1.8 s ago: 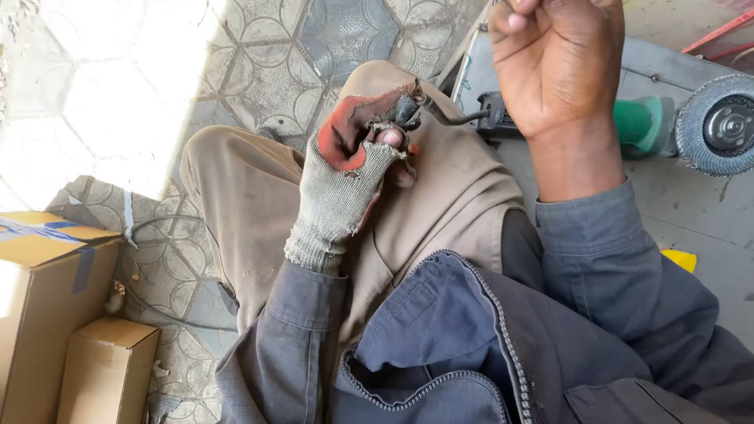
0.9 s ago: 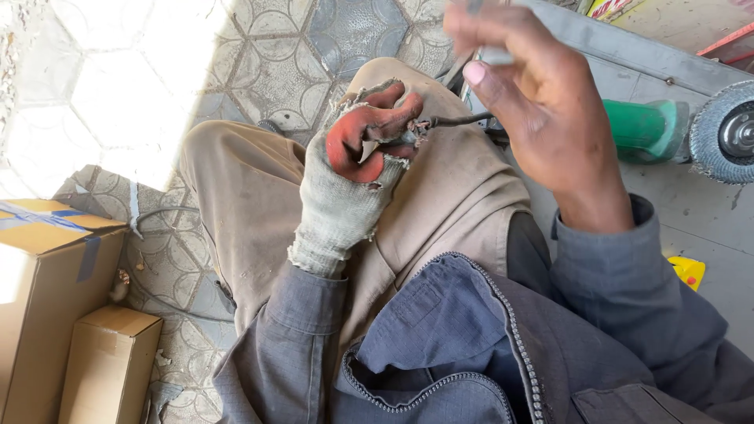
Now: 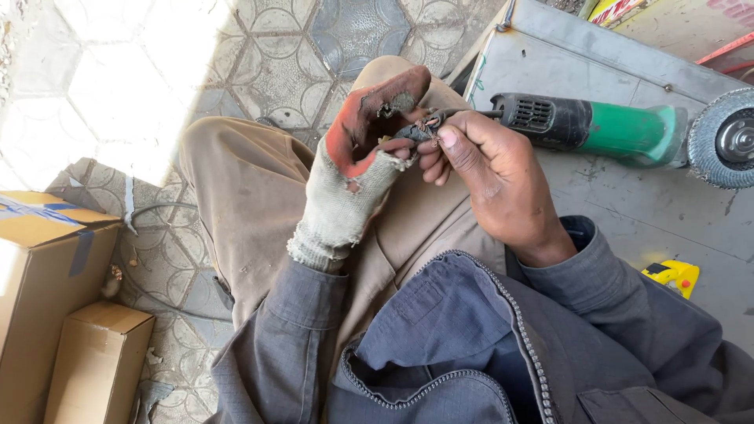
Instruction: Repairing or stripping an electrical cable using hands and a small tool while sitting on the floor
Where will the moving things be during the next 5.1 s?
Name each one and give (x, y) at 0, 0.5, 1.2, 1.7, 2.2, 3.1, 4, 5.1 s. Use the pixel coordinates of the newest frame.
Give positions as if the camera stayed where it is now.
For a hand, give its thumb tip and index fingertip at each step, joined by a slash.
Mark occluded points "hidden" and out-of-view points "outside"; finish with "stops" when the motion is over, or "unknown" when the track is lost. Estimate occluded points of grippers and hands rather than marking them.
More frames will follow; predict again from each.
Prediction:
dark power cable with frayed splice: (426, 127) (429, 138) (429, 139) (427, 132) (423, 134) (392, 139) (409, 112) (417, 111)
left hand: (407, 155)/(400, 88) (413, 154)/(420, 114) (411, 143)/(422, 109) (420, 154)/(419, 100) (440, 167)/(416, 85) (381, 164)/(385, 115) (401, 133)/(410, 110) (419, 134)/(397, 77)
right hand: (446, 135)/(430, 152) (438, 159)/(431, 173) (431, 165)/(433, 168) (464, 132)/(441, 140) (446, 131)/(431, 137) (410, 144)/(406, 149) (422, 97)/(412, 83) (433, 99)/(426, 95)

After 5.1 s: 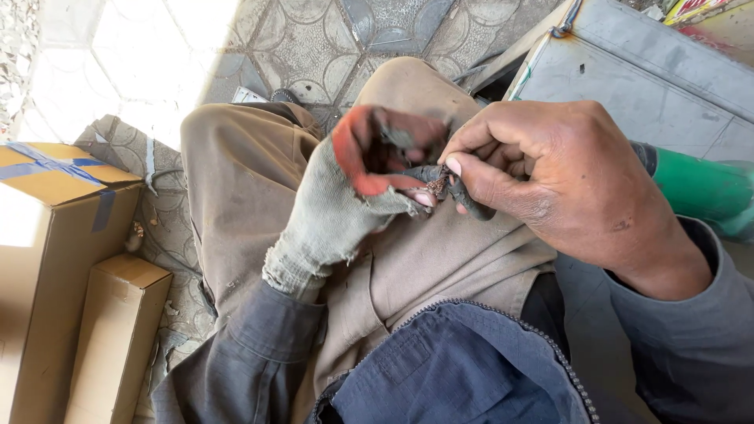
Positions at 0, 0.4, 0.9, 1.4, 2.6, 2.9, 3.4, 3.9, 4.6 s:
dark power cable with frayed splice: (436, 181) (432, 189) (434, 192) (436, 190) (464, 211) (460, 224) (455, 227) (518, 268) (529, 282)
left hand: (434, 208)/(418, 130) (414, 202)/(432, 160) (412, 203)/(430, 171) (418, 199)/(432, 172) (416, 227)/(410, 189) (446, 257)/(448, 192) (441, 261)/(442, 198) (488, 281)/(500, 245) (478, 306)/(507, 261)
right hand: (457, 174)/(449, 166) (463, 190)/(450, 185) (459, 198)/(457, 188) (465, 195)/(445, 184) (501, 215)/(480, 197) (485, 250)/(479, 218) (492, 262)/(505, 244) (535, 292)/(551, 281) (540, 310)/(547, 306)

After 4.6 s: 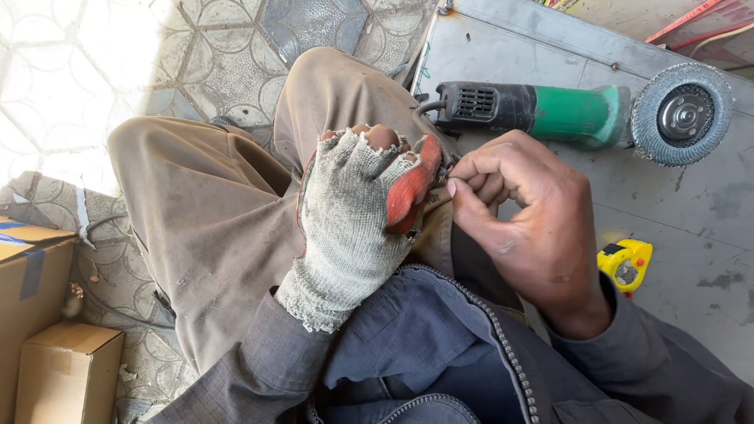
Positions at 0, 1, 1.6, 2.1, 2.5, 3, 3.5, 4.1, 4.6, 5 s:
dark power cable with frayed splice: (443, 174) (441, 185) (433, 168) (414, 159) (408, 151) (401, 150) (402, 144) (367, 147) (368, 133) (382, 150)
left hand: (413, 217)/(421, 160) (422, 206)/(426, 154) (421, 195)/(399, 151) (409, 187)/(396, 141) (404, 177)/(394, 127) (392, 192)/(379, 119) (395, 168)/(383, 121) (318, 140)/(340, 103) (362, 160)/(353, 111) (355, 169)/(313, 173)
right hand: (456, 194)/(458, 184) (457, 200)/(465, 193) (459, 187)/(449, 181) (429, 191)/(417, 195) (441, 185)/(435, 151) (423, 181)/(414, 158) (421, 161)/(398, 152) (392, 147)/(376, 137) (387, 178)/(396, 144) (389, 173)/(393, 165)

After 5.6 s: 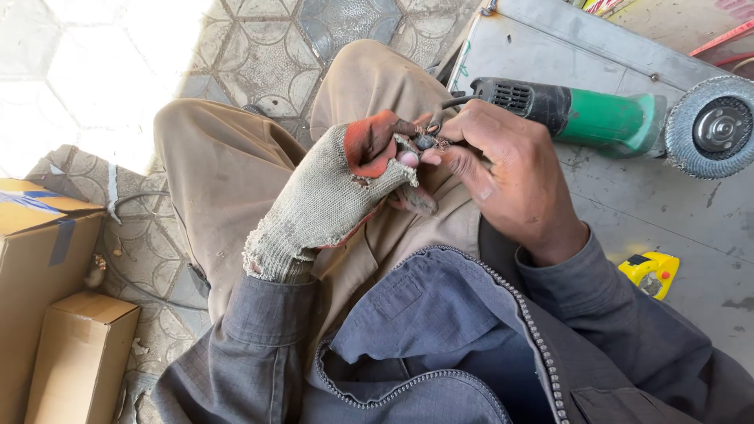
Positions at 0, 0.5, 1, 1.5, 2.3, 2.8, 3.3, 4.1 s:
dark power cable with frayed splice: (429, 137) (433, 136) (459, 122) (464, 118) (452, 131) (453, 134) (452, 136) (463, 135)
left hand: (415, 164)/(422, 151) (429, 152)/(438, 117) (435, 157)/(440, 90) (440, 147)/(447, 104) (442, 144)/(445, 157) (442, 142)/(448, 136) (459, 161)/(446, 153) (439, 171)/(437, 157)
right hand: (432, 156)/(443, 148) (447, 155)/(443, 178) (477, 144)/(461, 167) (474, 162)/(439, 156) (470, 111)/(464, 112) (461, 150)/(454, 125) (456, 119)/(468, 122) (474, 110)/(461, 122)

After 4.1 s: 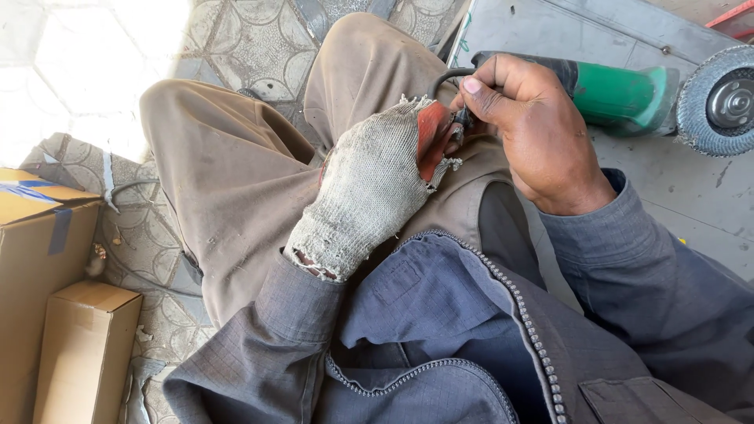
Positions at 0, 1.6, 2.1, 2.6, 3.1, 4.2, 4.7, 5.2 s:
dark power cable with frayed splice: (461, 113) hidden hidden (443, 88) (431, 82) (442, 107) (435, 107) (435, 89)

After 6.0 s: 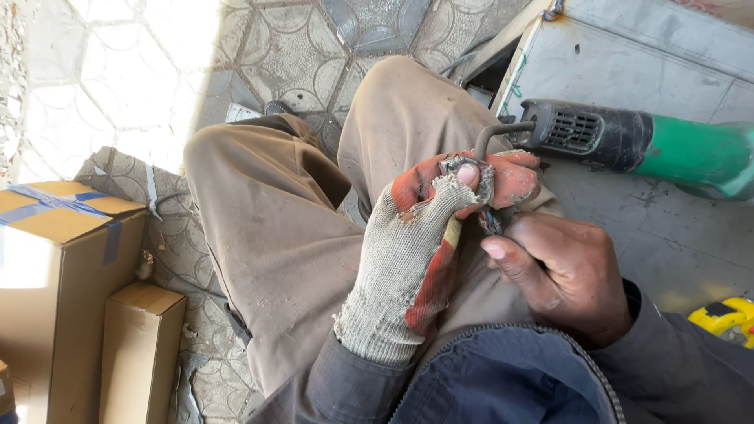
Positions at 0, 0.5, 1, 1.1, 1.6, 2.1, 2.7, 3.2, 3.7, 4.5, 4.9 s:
dark power cable with frayed splice: (484, 188) (488, 200) (509, 193) (509, 218) (509, 218) (486, 233) (484, 229) (486, 234) (486, 238) (485, 205) (504, 224)
small scrap of dark insulating tape: hidden hidden hidden hidden hidden hidden hidden hidden hidden (561, 274) (624, 211)
left hand: (478, 176)/(510, 170) (474, 223)/(504, 148) (475, 245)/(491, 170) (473, 241)/(457, 159) (469, 253)/(487, 212) (477, 249)/(482, 217) (484, 253)/(484, 219) (474, 256)/(485, 222) (473, 261)/(491, 224) (489, 250)/(472, 184) (472, 271)/(487, 200)
right hand: (493, 244)/(514, 268) (546, 188)/(516, 211) (516, 203)/(506, 178) (519, 200)/(511, 177) (535, 219)/(512, 193) (488, 274)/(503, 203) (500, 260)/(498, 206) (504, 258)/(504, 212) (511, 255)/(502, 219) (574, 232)/(548, 236) (646, 226)/(656, 187)

